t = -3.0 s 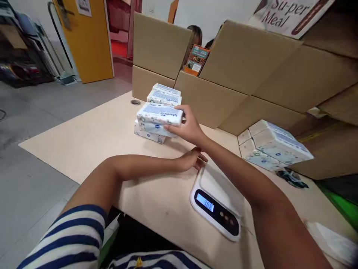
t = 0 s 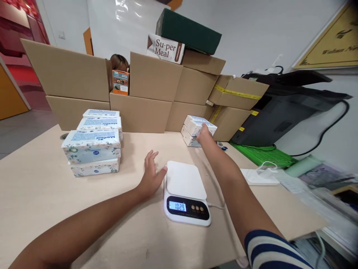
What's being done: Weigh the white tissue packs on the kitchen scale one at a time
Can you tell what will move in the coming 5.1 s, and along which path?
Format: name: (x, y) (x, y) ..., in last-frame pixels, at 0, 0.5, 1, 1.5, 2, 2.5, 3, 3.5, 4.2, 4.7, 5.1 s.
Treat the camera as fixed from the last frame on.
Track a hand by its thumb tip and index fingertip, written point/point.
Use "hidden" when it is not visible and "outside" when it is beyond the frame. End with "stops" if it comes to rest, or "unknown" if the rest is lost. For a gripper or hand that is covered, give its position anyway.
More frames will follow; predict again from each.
white Manhua tissue pack: (205, 135) (208, 143) (199, 156) (206, 166) (199, 166) stops
left hand: (165, 166)/(158, 153) (169, 172)/(166, 155) (176, 194)/(179, 175) (166, 177)/(170, 177) (163, 167)/(165, 157) (170, 170)/(173, 164) (168, 161)/(168, 162) (172, 164)/(169, 165) (171, 167)/(168, 161) (173, 168)/(170, 166) unknown

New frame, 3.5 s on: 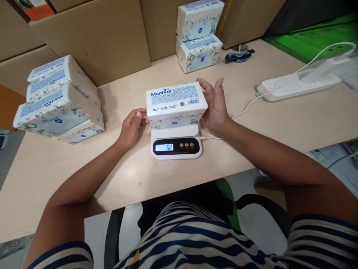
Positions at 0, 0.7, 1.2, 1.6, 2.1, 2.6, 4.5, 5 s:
white Manhua tissue pack: (176, 105) (176, 105) (176, 105) (176, 105) (176, 105) (176, 105) (118, 89) (109, 91)
right hand: (207, 91)/(188, 79) (223, 84)/(201, 75) (215, 89)/(194, 77) (215, 88)/(183, 81) (216, 83)/(187, 77) (220, 80)/(193, 75) (114, 74)/(127, 62) (114, 81)/(121, 73)

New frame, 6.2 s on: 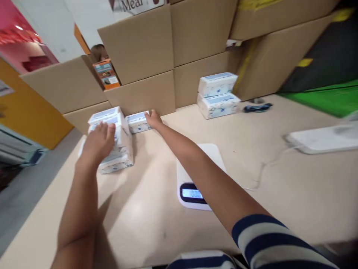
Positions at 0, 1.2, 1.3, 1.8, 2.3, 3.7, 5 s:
white Manhua tissue pack: (220, 105) (219, 106) (219, 108) (211, 121) (205, 142) (212, 153) (212, 153)
right hand: (146, 113)/(151, 112) (212, 119)/(213, 102) (211, 119)/(213, 103) (202, 131)/(203, 113) (198, 157)/(185, 127) (293, 146)/(295, 104) (312, 153)/(278, 114)

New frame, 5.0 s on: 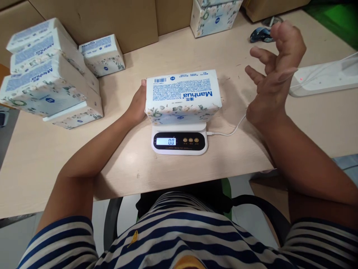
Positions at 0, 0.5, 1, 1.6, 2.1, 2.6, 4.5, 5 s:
white Manhua tissue pack: (182, 97) (182, 97) (182, 97) (184, 113) (123, 23) (92, 40) (83, 36) (83, 36)
left hand: (145, 76)/(161, 88) (149, 77)/(161, 90) (152, 78)/(161, 92) (141, 88)/(147, 73) (148, 96)/(144, 90) stops
right hand: (293, 86)/(282, 27) (283, 87)/(272, 32) (273, 101)/(276, 32) (191, 131)/(217, 90) (127, 58)/outside (101, 56)/(97, 12) unknown

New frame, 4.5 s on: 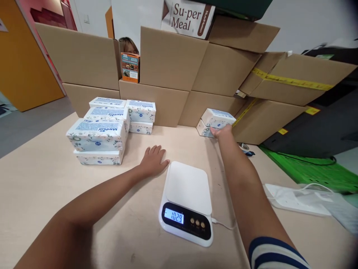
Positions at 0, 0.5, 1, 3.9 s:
white Manhua tissue pack: hidden hidden (217, 119) (211, 181)
left hand: (168, 160)/(164, 152) (168, 160)/(164, 152) (168, 161)/(164, 152) (181, 162)/(195, 160)

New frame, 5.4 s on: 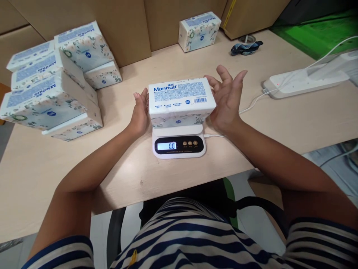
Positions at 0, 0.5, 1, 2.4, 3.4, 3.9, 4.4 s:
white Manhua tissue pack: (181, 102) (181, 102) (181, 102) (108, 90) (100, 88) stops
white Manhua tissue pack: (199, 31) (199, 31) (199, 31) (199, 31) (179, 29) (185, 32) (178, 44)
right hand: (224, 80)/(210, 61) (239, 78)/(216, 58) (242, 79)/(216, 64) (120, 100)/(116, 79) (183, 18)/(185, 21) (190, 22)/(188, 36) (189, 45)/(189, 44)

